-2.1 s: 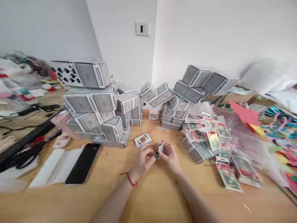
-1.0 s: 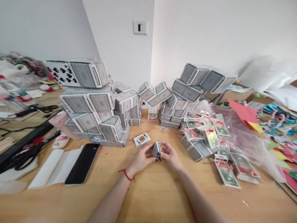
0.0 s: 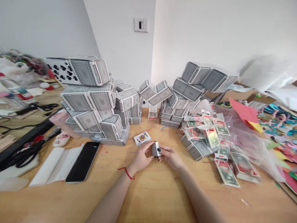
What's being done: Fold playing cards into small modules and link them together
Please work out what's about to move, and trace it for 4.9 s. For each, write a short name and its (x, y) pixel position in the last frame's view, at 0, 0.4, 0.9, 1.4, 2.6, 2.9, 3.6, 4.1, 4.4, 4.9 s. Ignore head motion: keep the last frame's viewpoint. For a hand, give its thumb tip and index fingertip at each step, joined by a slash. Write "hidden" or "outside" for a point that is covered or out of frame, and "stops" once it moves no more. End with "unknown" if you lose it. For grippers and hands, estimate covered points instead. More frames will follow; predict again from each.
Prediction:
folded gray-backed card module: (156, 149) (156, 149) (156, 150) (155, 150) (156, 145) (167, 142) stops
face playing card: (142, 138) (142, 138) (142, 138) (142, 138) (142, 138) (144, 138) (145, 138) (146, 138) (159, 148) (157, 147)
left hand: (155, 156)/(156, 143) (155, 156)/(156, 143) (154, 156)/(156, 143) (152, 155)/(157, 143) (144, 145)/(146, 141) (142, 145)/(143, 136) (143, 145)/(144, 140) (140, 146)/(145, 140) (151, 152)/(158, 148) (140, 146)/(145, 140)
right hand: (160, 152)/(155, 147) (160, 151)/(155, 148) (158, 150)/(157, 155) (159, 151)/(157, 159) (159, 149)/(160, 152) (171, 140)/(172, 146) (168, 143)/(168, 147) (164, 144)/(163, 149) stops

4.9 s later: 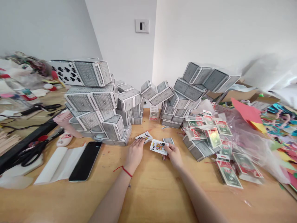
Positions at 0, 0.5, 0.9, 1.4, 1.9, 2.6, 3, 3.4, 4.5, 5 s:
queen of spades playing card: (145, 138) (152, 148) (156, 149) (156, 151) (157, 150) (157, 151) (158, 148) (158, 149) (156, 152) (155, 150)
left hand: (142, 146)/(146, 141) (147, 148)/(151, 149) (148, 147)/(151, 138) (153, 151)/(152, 149) (152, 149)/(152, 150) (153, 149)/(153, 150) (152, 147)/(153, 147) (153, 149)/(155, 148) (153, 148)/(151, 152) (150, 146)/(151, 152)
right hand: (163, 145)/(164, 150) (164, 145)/(164, 151) (161, 148)/(163, 152) (161, 148)/(159, 151) (162, 148)/(160, 151) (160, 149)/(159, 150) (162, 148)/(159, 148) (162, 148)/(160, 147) (158, 152)/(158, 152) (159, 150)/(156, 149)

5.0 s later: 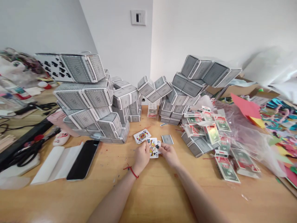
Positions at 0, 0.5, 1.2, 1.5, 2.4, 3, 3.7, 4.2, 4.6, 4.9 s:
left hand: (148, 143)/(150, 149) (151, 146)/(152, 149) (153, 147)/(154, 149) (153, 147)/(153, 149) (148, 145)/(149, 148) (146, 143)/(148, 147) (157, 148)/(155, 146) (156, 148)/(154, 145) (155, 145)/(154, 143) (151, 143)/(152, 141)
right hand: (157, 148)/(154, 147) (158, 147)/(155, 148) (160, 145)/(156, 144) (160, 144)/(157, 145) (156, 149)/(152, 146) (158, 146)/(155, 147) (154, 151)/(157, 152) (153, 152)/(153, 154) (153, 151)/(153, 153) (157, 149)/(157, 141)

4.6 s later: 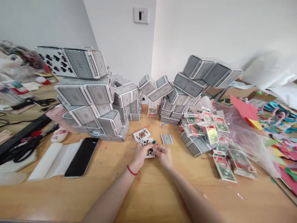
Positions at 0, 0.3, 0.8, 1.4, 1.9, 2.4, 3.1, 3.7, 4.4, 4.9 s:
face playing card: (157, 146) (157, 145) (157, 146) (157, 149) (156, 152) hidden hidden hidden hidden hidden
queen of spades playing card: (148, 148) (153, 145) (153, 147) (154, 149) (153, 153) (152, 152) (152, 151) (150, 149) (151, 148) (153, 149)
left hand: (154, 144)/(153, 142) (150, 141)/(151, 140) (148, 143)/(150, 138) (149, 144)/(151, 142) (149, 145)/(153, 147) (152, 145)/(153, 144) (151, 146)/(155, 145) (148, 143)/(149, 144) (147, 145)/(151, 142) (151, 145)/(152, 141)
right hand: (152, 150)/(152, 152) (157, 148)/(157, 140) (158, 143)/(158, 142) (158, 143)/(157, 143) (160, 142)/(156, 145) (156, 145)/(156, 148) (154, 147)/(154, 150) (154, 148)/(150, 146) (157, 147)/(153, 145) (158, 144)/(157, 146)

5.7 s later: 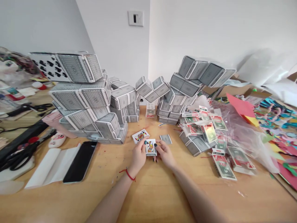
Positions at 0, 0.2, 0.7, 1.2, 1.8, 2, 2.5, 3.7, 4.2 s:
queen of spades playing card: (150, 147) (151, 147) (151, 149) (150, 152) (150, 150) (151, 150) (151, 150) (152, 152) (152, 153)
left hand: (145, 145)/(148, 138) (146, 145)/(148, 140) (147, 145)/(150, 144) (148, 147)/(147, 148) (150, 145)/(150, 139) (151, 147)/(152, 142) (150, 146)/(153, 143) (151, 147)/(154, 144) (151, 147)/(154, 146)
right hand: (155, 145)/(153, 142) (155, 145)/(155, 144) (155, 146)/(153, 144) (155, 147)/(153, 148) (154, 148)/(152, 149) (154, 148)/(150, 147) (155, 147)/(150, 148) stops

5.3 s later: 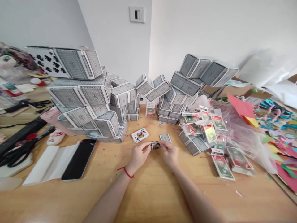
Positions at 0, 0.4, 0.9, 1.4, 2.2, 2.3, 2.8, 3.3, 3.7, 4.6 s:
queen of spades playing card: (155, 146) (152, 144) (151, 145) (148, 148) (153, 146) (155, 143) (157, 142) (154, 145) stops
left hand: (150, 147)/(153, 143) (147, 145)/(149, 140) (148, 146)/(147, 140) (148, 147)/(147, 139) (146, 145)/(150, 140) (144, 143)/(147, 139) (151, 149)/(151, 148) (151, 152)/(151, 153) (149, 154)/(150, 154) (153, 156)/(152, 155)
right hand: (161, 145)/(157, 143) (157, 144)/(156, 139) (156, 146)/(154, 141) (152, 151)/(151, 147) (156, 145)/(152, 141) (158, 143)/(155, 139) (161, 141)/(157, 136) (156, 144)/(154, 139) (154, 147)/(153, 139) (155, 148)/(157, 137)

